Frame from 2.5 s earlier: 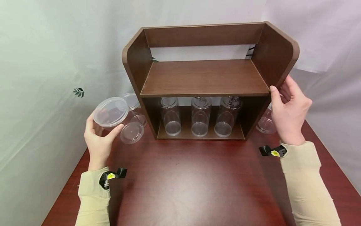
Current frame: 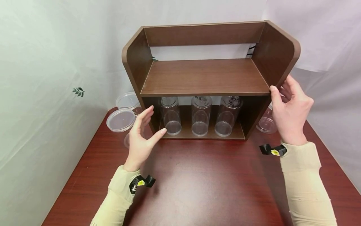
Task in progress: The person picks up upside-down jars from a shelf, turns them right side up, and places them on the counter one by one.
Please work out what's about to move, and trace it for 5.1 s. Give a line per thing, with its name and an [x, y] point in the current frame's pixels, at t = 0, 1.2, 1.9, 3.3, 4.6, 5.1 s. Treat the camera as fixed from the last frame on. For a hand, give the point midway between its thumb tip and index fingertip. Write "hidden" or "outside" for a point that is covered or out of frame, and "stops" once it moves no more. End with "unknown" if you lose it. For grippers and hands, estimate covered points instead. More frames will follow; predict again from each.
clear lidded plastic jar: [171, 116] [171, 116] [173, 119] [186, 135] [200, 142] [207, 141]
left hand: [155, 119] [163, 105] [163, 110] [168, 127] [177, 137] [177, 134]
right hand: [277, 77] [277, 78] [277, 78] [279, 98] [213, 151] [221, 145]

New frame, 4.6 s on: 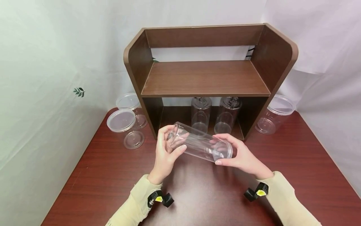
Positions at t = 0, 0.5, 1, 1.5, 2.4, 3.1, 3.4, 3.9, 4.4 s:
clear lidded plastic jar: [200, 143] [207, 141] [220, 150] [229, 147] [268, 138] [291, 132] stops
left hand: [177, 137] [177, 134] [152, 117] [134, 99] [134, 72] stops
right hand: [213, 151] [221, 145] [227, 140] [233, 137] [277, 131] [305, 125] [304, 125] [316, 118] [275, 121]

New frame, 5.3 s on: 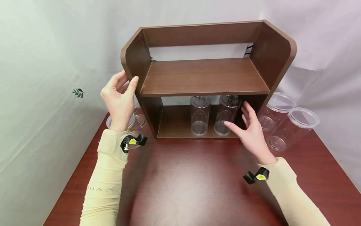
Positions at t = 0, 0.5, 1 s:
right hand: [235, 112] [232, 110] [227, 109]

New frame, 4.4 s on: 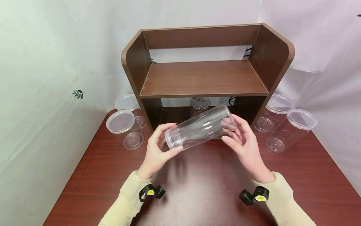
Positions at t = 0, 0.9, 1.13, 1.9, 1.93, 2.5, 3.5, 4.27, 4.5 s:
clear lidded plastic jar: [200, 127] [161, 136] [161, 138] [157, 140] stops
left hand: [176, 137] [155, 126] [155, 128] [149, 130] [149, 130] [142, 127] [179, 131] [194, 116] [196, 111]
right hand: [225, 127] [272, 102] [284, 90] [274, 79] stops

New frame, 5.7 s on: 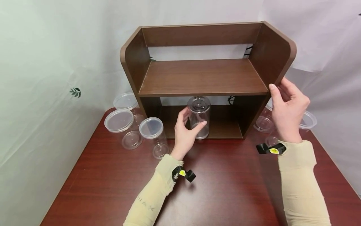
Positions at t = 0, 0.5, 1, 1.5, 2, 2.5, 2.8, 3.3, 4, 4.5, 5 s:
clear lidded plastic jar: [200, 117] [200, 122] [199, 127] [198, 136] [199, 138] [201, 136] [202, 135] [209, 134] [232, 138] [230, 138] [221, 142]
left hand: [196, 115] [196, 120] [194, 126] [190, 135] [190, 137] [188, 137] [185, 134] [183, 132] [166, 123] [128, 95] [128, 68]
right hand: [274, 78] [274, 78] [274, 78] [274, 89] [251, 111] [218, 141] [215, 145] [224, 140] [239, 128] [235, 128] [223, 132]

